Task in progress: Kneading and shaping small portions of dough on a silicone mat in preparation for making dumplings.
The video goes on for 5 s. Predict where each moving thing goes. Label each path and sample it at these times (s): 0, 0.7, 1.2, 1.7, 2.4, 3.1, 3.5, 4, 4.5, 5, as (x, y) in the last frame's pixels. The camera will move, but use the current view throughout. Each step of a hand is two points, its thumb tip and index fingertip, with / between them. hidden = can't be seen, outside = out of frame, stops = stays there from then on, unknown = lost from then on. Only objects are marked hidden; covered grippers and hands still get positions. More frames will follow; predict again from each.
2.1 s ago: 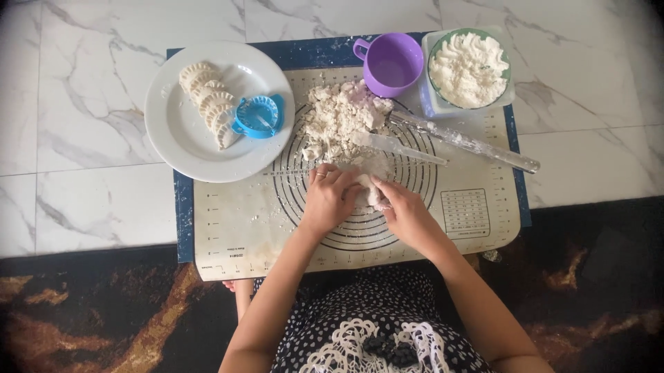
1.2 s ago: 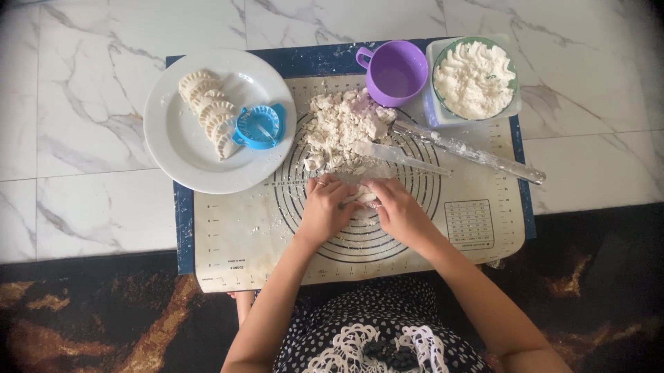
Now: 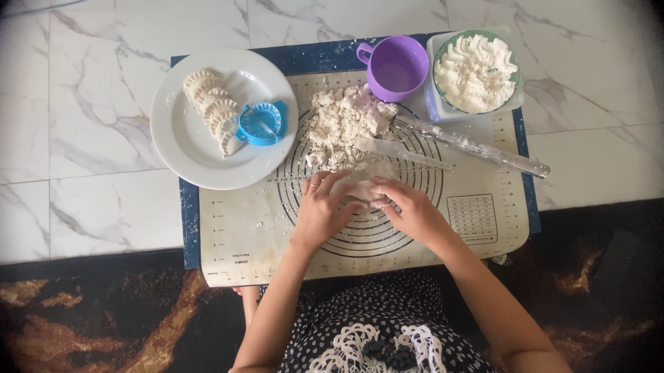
left hand: (363, 201)/(356, 184) (358, 186)/(354, 182) (358, 183)/(355, 183) (360, 183)/(360, 176) (377, 206)/(359, 177) (367, 205)/(358, 178) (368, 194)/(356, 181) (369, 186)/(360, 169) (357, 196)/(352, 173) (361, 202)/(356, 179)
right hand: (384, 203)/(374, 188) (374, 193)/(362, 177) (382, 192)/(362, 180) (379, 194)/(369, 176) (377, 203)/(370, 169) (378, 198)/(370, 177) (383, 191)/(367, 178) (386, 187)/(370, 174) (382, 199)/(368, 181) (375, 198)/(367, 178)

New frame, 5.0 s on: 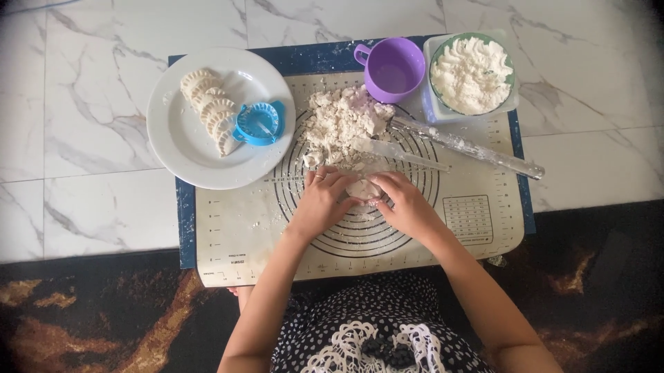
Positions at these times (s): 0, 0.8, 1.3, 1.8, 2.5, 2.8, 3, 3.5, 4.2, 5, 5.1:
left hand: (363, 203)/(358, 179) (361, 189)/(357, 179) (361, 187)/(356, 183) (360, 185)/(358, 179) (365, 206)/(359, 174) (360, 195)/(356, 176) (360, 193)/(356, 178) (359, 186)/(351, 177) (365, 209)/(359, 183) (355, 195)/(357, 186) (354, 193)/(356, 187)

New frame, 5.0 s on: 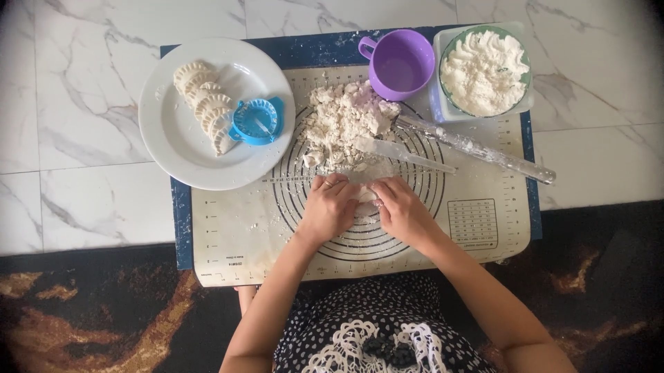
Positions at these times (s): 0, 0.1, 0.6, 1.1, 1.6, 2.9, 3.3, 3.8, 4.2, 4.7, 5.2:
left hand: (358, 198)/(359, 189) (356, 196)/(358, 189) (365, 193)/(361, 179) (366, 203)/(360, 182) (361, 197)/(360, 182) (364, 202)/(369, 180) (369, 207)/(365, 169) (371, 204)/(360, 166) (373, 202)/(366, 184) (372, 208)/(366, 189) (368, 200)/(363, 193)
right hand: (382, 197)/(366, 187) (383, 196)/(368, 186) (383, 195)/(367, 178) (383, 201)/(372, 182) (385, 196)/(371, 181) (389, 205)/(376, 174) (381, 198)/(366, 183) (379, 190)/(363, 176) (390, 208)/(371, 191) (381, 206)/(373, 189) (384, 198)/(372, 187)

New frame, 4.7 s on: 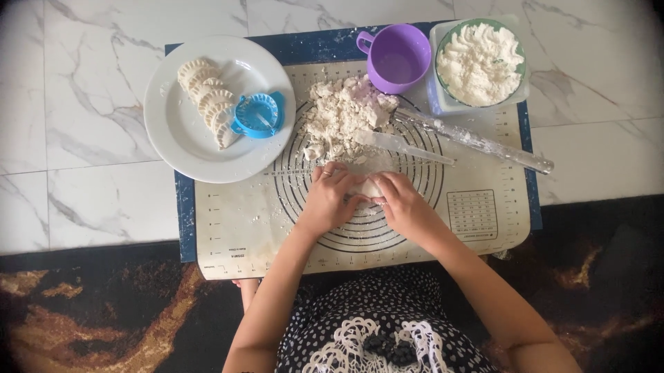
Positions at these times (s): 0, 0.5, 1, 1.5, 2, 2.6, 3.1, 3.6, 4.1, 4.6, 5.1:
small lump of white dough: (368, 189) (369, 185) (374, 177) (371, 182) (371, 178) (370, 175) (370, 178) (371, 178) (371, 176) (368, 179) (365, 180)
left hand: (371, 198)/(364, 179) (367, 190)/(361, 183) (362, 183)/(360, 171) (365, 186)/(361, 178) (364, 183)/(361, 175) (362, 191)/(363, 163) (369, 195)/(365, 166) (366, 184)/(359, 178) (364, 178)/(357, 174) (366, 189)/(363, 164) (364, 180)/(362, 174)
right hand: (379, 195)/(371, 178) (382, 187)/(370, 176) (394, 183)/(370, 163) (384, 185)/(369, 171) (380, 185)/(371, 170) (382, 191)/(369, 151) (378, 193)/(370, 162) (371, 180)/(367, 168) (377, 181)/(365, 168) (378, 188)/(367, 165) (374, 181)/(366, 174)

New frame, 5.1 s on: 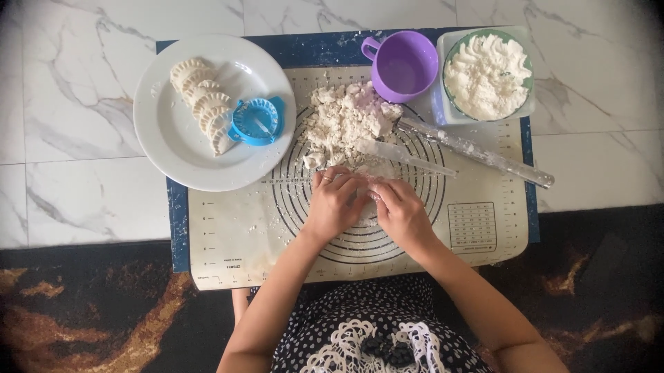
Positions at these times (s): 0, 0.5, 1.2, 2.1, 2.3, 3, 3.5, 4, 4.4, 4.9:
left hand: (369, 191)/(367, 185) (369, 193)/(363, 176) (369, 204)/(368, 185) (368, 198)/(363, 181) (368, 202)/(363, 184) (371, 211)/(371, 195) (374, 207)/(372, 192) (373, 216)/(367, 186) (368, 208)/(366, 179) (371, 208)/(367, 179)
right hand: (379, 193)/(372, 186) (381, 201)/(370, 183) (379, 199)/(374, 184) (377, 206)/(369, 184) (385, 205)/(378, 174) (382, 203)/(378, 193) (381, 197)/(377, 192) (392, 206)/(383, 185) (389, 204)/(379, 181) (377, 200)/(376, 189)

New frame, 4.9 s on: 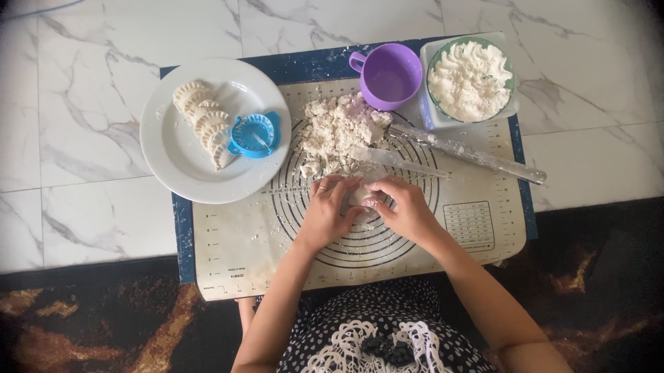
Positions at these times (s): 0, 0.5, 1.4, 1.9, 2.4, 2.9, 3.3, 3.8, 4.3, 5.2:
left hand: (365, 210)/(359, 182) (365, 210)/(358, 180) (361, 211)/(356, 186) (361, 202)/(354, 183) (358, 203)/(353, 184) (362, 205)/(352, 185) (359, 202)/(352, 181) (359, 203)/(358, 184) (354, 200)/(356, 192) (356, 207)/(353, 184)
right hand: (370, 201)/(368, 190) (370, 198)/(367, 193) (366, 202)/(368, 192) (370, 196)/(365, 188) (362, 199)/(364, 177) (365, 196)/(365, 187) (368, 193)/(365, 186) (366, 204)/(364, 181) (372, 200)/(368, 192) (370, 202)/(361, 186)

